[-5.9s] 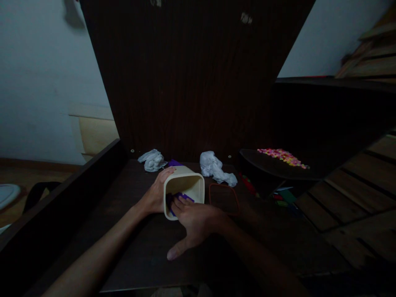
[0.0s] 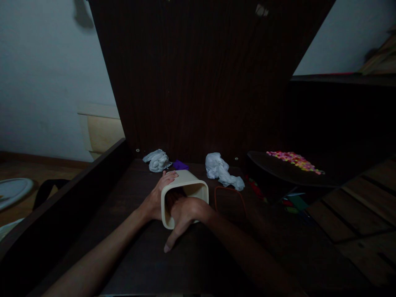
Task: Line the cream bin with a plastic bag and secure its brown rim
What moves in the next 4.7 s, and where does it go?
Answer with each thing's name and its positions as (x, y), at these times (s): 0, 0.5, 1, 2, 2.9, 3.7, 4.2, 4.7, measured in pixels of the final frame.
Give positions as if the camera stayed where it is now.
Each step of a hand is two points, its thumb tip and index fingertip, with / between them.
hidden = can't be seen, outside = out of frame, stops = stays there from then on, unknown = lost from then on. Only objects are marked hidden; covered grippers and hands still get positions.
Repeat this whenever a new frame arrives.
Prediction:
purple cloth: hidden (179, 200) (178, 204) (186, 210) (188, 197) hidden hidden hidden
right hand: (169, 259)/(174, 223) (171, 270)/(161, 208) (169, 246)/(162, 211) (181, 229)/(174, 214) (183, 248)/(176, 204) (175, 246)/(177, 215) unknown

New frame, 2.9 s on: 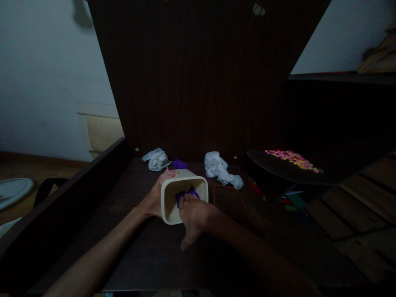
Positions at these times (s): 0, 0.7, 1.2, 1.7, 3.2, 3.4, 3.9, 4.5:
purple cloth: (187, 196) hidden hidden hidden (189, 205) (187, 199) (180, 192) (177, 200)
right hand: (182, 245)/(176, 202) (174, 243)/(176, 213) unknown

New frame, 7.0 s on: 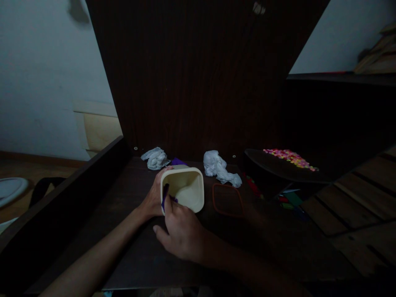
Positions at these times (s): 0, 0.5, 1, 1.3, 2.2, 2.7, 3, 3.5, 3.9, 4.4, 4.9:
purple cloth: (168, 198) (182, 205) (191, 200) (187, 195) (181, 190) (177, 193) (179, 198) (186, 206) (187, 198) (182, 190) (178, 190)
left hand: (180, 203)/(170, 171) (181, 211)/(172, 172) (182, 210)/(174, 172) (183, 212)/(175, 174) (183, 215)/(175, 175) (183, 216)/(174, 174) (183, 210)/(175, 174) (182, 214)/(175, 173) (183, 215)/(177, 175) (183, 215)/(177, 176) (182, 216)/(174, 175)
right hand: (155, 228)/(163, 195) (173, 240)/(173, 208) (179, 236)/(186, 203) (180, 239)/(182, 199) (166, 244)/(171, 202) (163, 248)/(167, 202) (176, 270)/(167, 203) (190, 246)/(180, 211) (190, 259)/(178, 201) (179, 247)/(175, 204) (170, 252)/(172, 208)

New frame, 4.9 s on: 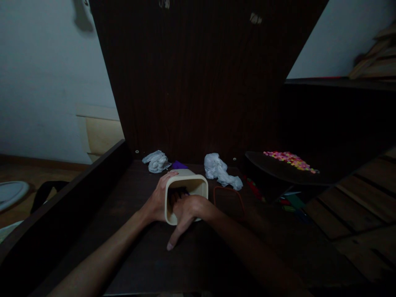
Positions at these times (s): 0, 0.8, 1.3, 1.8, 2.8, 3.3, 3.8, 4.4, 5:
cream plastic bin: (186, 196) (187, 195) (186, 196) (186, 196) (188, 195) (192, 187) (191, 185) (184, 191) (186, 194)
purple cloth: (179, 193) (183, 209) (183, 198) (181, 194) (188, 204) (186, 198) (174, 193) (168, 199) (185, 206)
left hand: (183, 219)/(175, 178) (182, 220)/(176, 178) (183, 221)/(177, 177) (184, 219)/(177, 179) (184, 213)/(178, 177) (181, 204)/(179, 178) (179, 203)/(176, 174) (179, 203)/(171, 174) (180, 214)/(174, 178)
right hand: (172, 256)/(173, 211) (176, 262)/(171, 214) (171, 259)/(175, 202) (162, 250)/(167, 208) (185, 226)/(181, 209) (183, 211)/(180, 199) (171, 201)/(173, 198) (152, 239)/(165, 199) (184, 240)/(181, 208)

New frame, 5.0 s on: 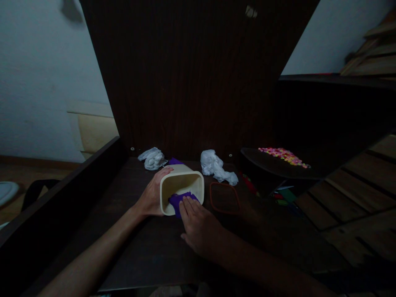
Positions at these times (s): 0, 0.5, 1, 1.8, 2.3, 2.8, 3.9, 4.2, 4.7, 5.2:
purple cloth: (182, 201) (185, 197) (186, 197) (191, 194) (177, 196) (172, 196) (188, 190) (185, 187) hidden hidden
right hand: (180, 235)/(178, 204) (176, 231)/(180, 198) (174, 232)/(178, 204) (189, 243)/(185, 202) (162, 256)/(164, 202) (149, 243)/(159, 196) (169, 245)/(180, 210) (166, 243)/(176, 210) (165, 229)/(175, 202) (163, 237)/(168, 201)

